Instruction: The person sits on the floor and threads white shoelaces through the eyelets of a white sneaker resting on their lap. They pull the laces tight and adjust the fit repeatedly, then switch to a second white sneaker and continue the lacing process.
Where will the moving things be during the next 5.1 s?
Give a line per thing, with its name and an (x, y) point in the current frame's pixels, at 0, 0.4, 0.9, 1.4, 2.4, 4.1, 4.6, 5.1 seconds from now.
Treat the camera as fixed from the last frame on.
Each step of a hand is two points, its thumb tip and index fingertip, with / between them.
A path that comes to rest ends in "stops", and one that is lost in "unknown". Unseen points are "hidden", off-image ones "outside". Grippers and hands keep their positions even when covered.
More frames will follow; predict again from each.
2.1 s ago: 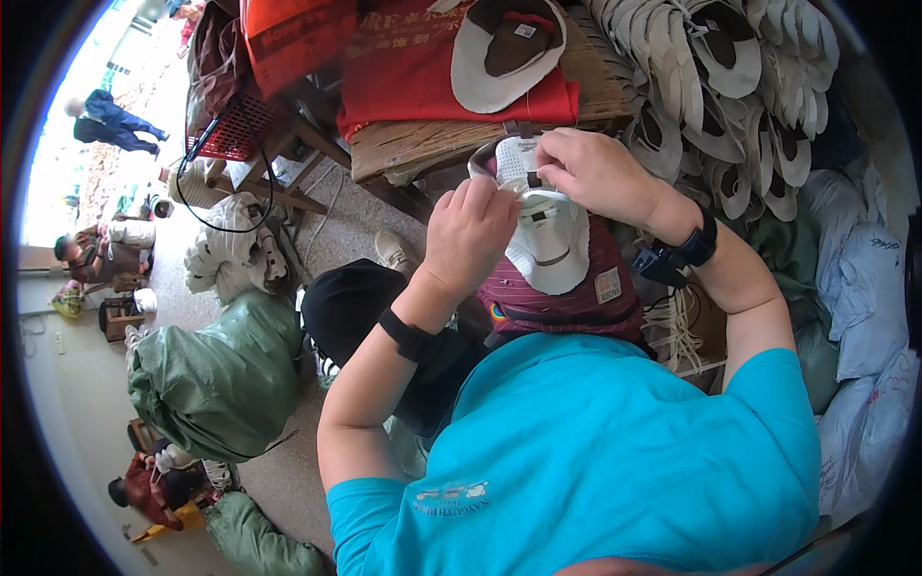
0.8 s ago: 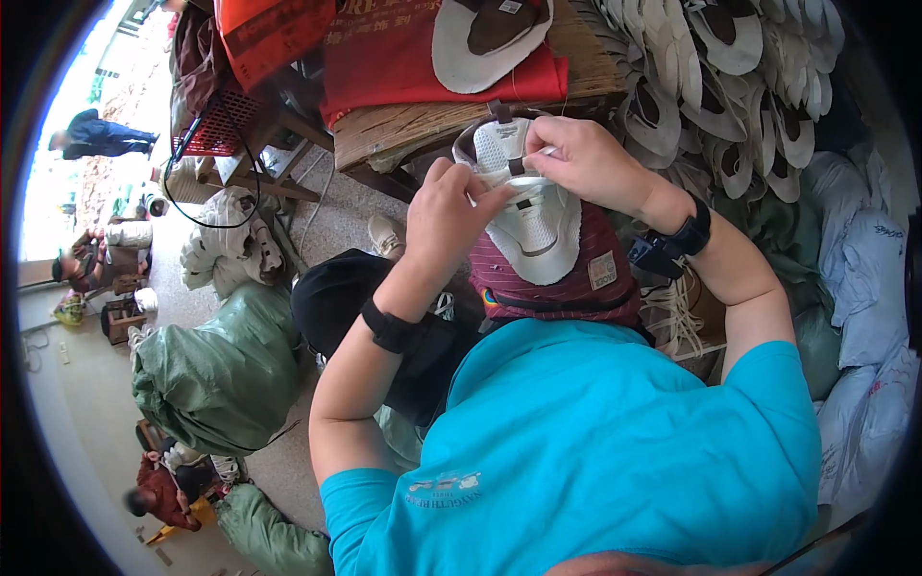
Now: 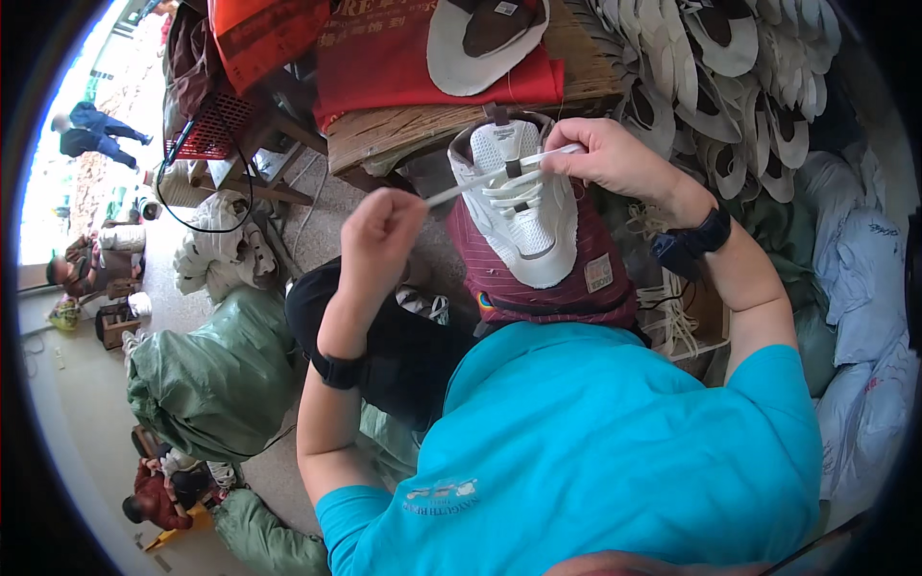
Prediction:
left hand: (411, 201)/(410, 204) (420, 225)/(418, 235) (354, 136)/(382, 144) (341, 142)/(358, 135) (261, 242)/(260, 229) (475, 185)/(467, 176) (476, 179)/(476, 157) (489, 171)/(473, 173)
right hand: (546, 162)/(550, 160) (582, 139)/(582, 137) (555, 151)/(544, 176) (549, 151)/(556, 178) (660, 158)/(648, 156) (549, 158)/(556, 151) (565, 166)/(543, 144) (574, 175)/(563, 151)

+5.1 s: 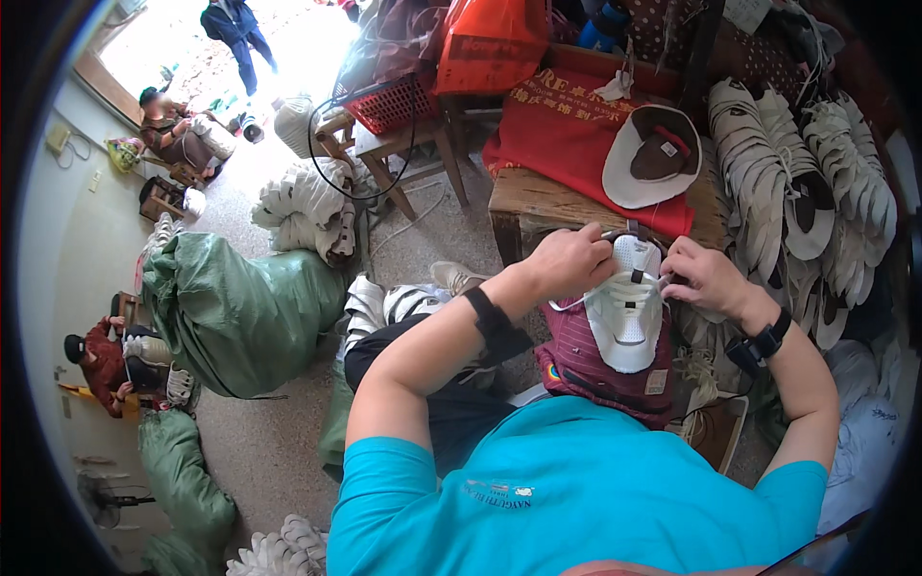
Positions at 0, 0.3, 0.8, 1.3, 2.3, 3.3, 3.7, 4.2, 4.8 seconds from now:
white sneaker upper: (628, 302) (623, 302) (630, 309) (645, 304) (645, 304) (638, 304) (634, 303) (639, 302) (648, 313)
left hand: (610, 269)/(596, 266) (598, 269)/(596, 267) (630, 225)/(627, 236) (629, 243)/(629, 235) (575, 263)/(579, 274) (591, 267)/(590, 255) (609, 229)/(603, 231) (597, 289)/(592, 278) (573, 249)/(572, 242)
right hand: (669, 299)/(670, 277) (659, 275)/(663, 268) (646, 257)/(646, 264) (633, 223)/(630, 220) (662, 276)/(666, 279) (655, 270)/(652, 268) (640, 249)/(645, 251) (646, 277)/(649, 272) (691, 165)/(684, 170)

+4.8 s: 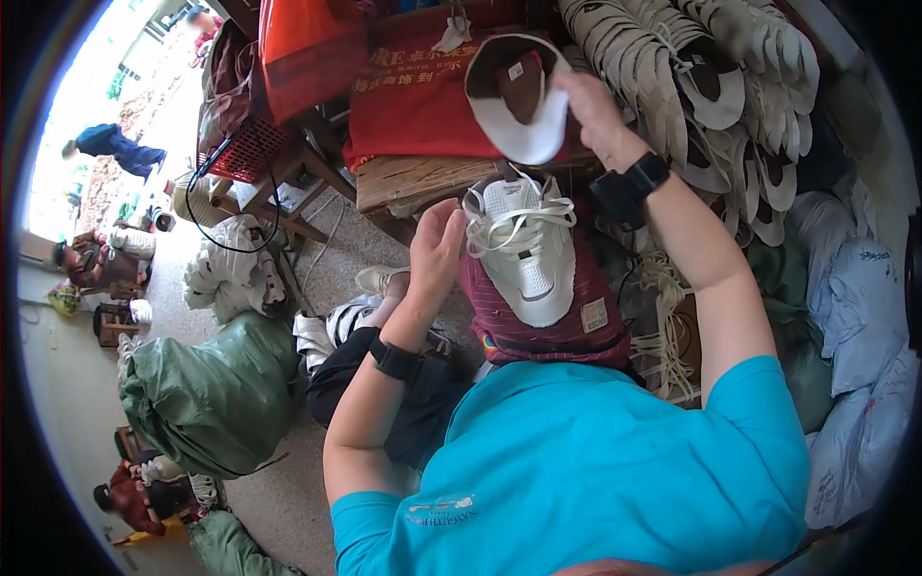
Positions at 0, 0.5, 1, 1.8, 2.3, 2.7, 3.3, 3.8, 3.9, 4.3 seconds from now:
white sneaker upper with brown lining: (519, 96) (548, 143) (542, 192) (552, 237) (550, 238) stops
left hand: (457, 213)/(459, 206) (447, 200)/(468, 190) (526, 170)/(500, 142) (519, 168)/(494, 150) (514, 178)/(490, 167) (516, 269)/(510, 254) (518, 313)/(519, 284) (499, 322)/(503, 315) (489, 308)/(494, 307) (454, 281)/(463, 281)
right hand: (552, 78)/(549, 86) (568, 180)/(576, 172) (535, 274)/(539, 254) (559, 182)/(560, 147) (559, 182)/(564, 152) (584, 280)/(589, 273) (639, 297)/(626, 292) (667, 317)/(665, 320) (658, 309)/(657, 311) (665, 306)/(666, 314)

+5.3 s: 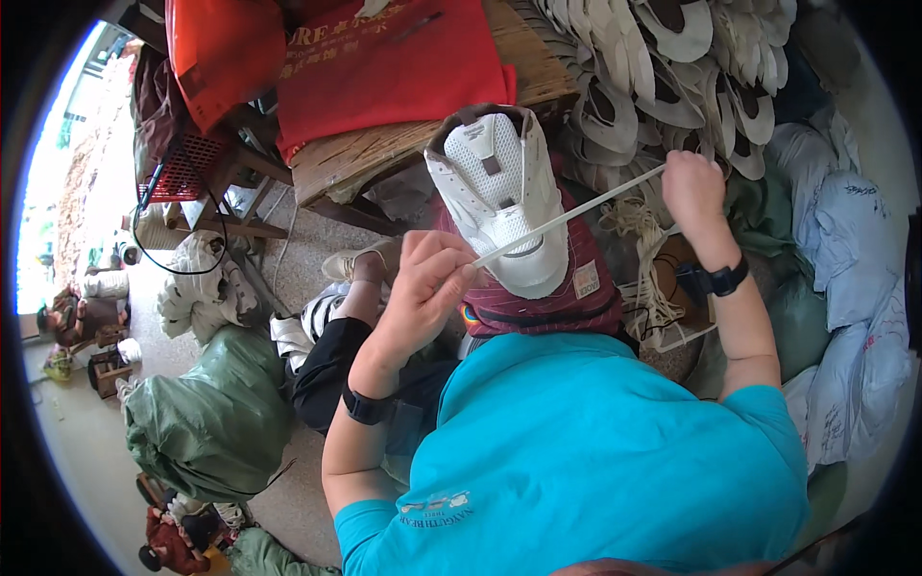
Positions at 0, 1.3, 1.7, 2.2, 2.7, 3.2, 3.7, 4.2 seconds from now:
white shoelace: (571, 215) (531, 199) (532, 200) (524, 204) (523, 204) (472, 216) (493, 208) (497, 207)
left hand: (472, 271)/(477, 270) (498, 223)/(507, 203) (497, 228)/(504, 209) (503, 226)/(501, 205) (493, 214)/(495, 203) (225, 343)/(221, 337) (235, 336)/(238, 331) (373, 239)/(373, 217)
right hand: (668, 165)/(673, 168) (541, 199)/(543, 193) (524, 211)/(529, 202) (521, 210)/(522, 199) (525, 214)/(519, 201) (580, 225)/(580, 218) (653, 187)/(644, 180) (666, 193)/(661, 190)

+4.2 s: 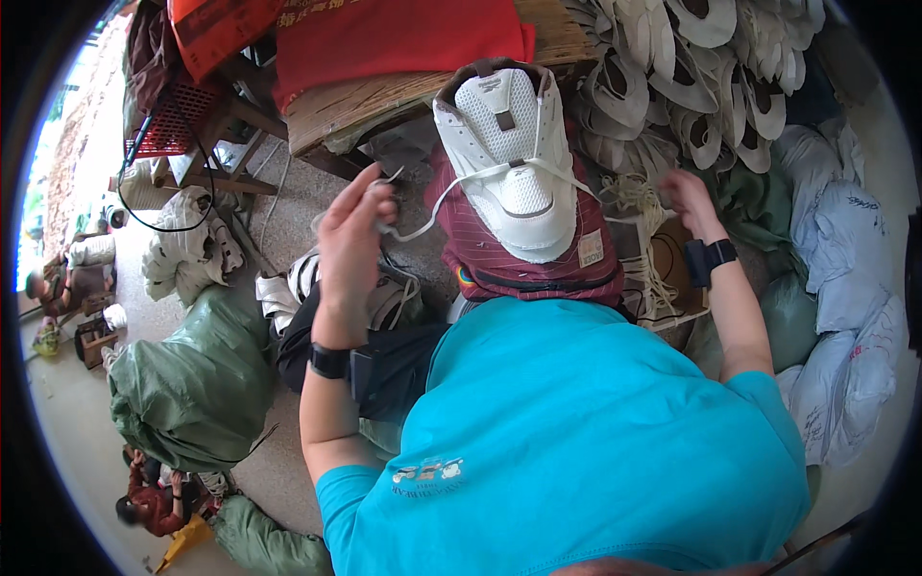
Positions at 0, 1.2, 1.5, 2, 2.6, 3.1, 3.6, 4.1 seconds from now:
white shoelace: (501, 168) (520, 164) (514, 165) (517, 164) (520, 163) (519, 152) (512, 161) (509, 149)
left hand: (370, 191)/(371, 169) (481, 178)/(481, 193) (487, 172)/(475, 185) (472, 176)/(486, 146) (491, 159)/(476, 157) (499, 129)/(480, 141) (528, 57)/(492, 69) (493, 157)/(487, 151)
right hand: (674, 174)/(668, 171) (550, 162)/(563, 182) (545, 165)/(560, 164) (555, 153)/(536, 128) (550, 160)/(541, 133) (550, 155)/(539, 131) (532, 146)/(544, 132) (514, 130)/(524, 128)

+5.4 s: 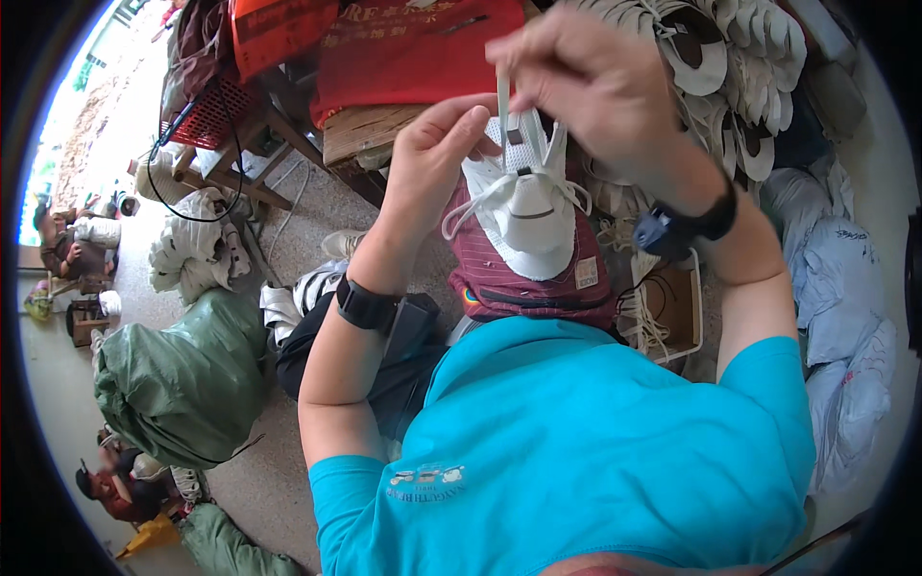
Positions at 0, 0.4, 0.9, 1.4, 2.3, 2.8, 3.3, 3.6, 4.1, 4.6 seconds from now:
white shoelace: (510, 167) (593, 125) (523, 129) (510, 147) (525, 102) (504, 169) (513, 186) (516, 185) (524, 185) (516, 186)
left hand: (489, 119)/(494, 99) (564, 183)/(581, 217) (457, 4)/(522, 37) (475, 32)/(523, 61) outside/(514, 1) (236, 153)/(245, 148) (223, 257)/(223, 257) (241, 237)/(246, 223) (471, 185)/(486, 192) (482, 194)/(476, 205)

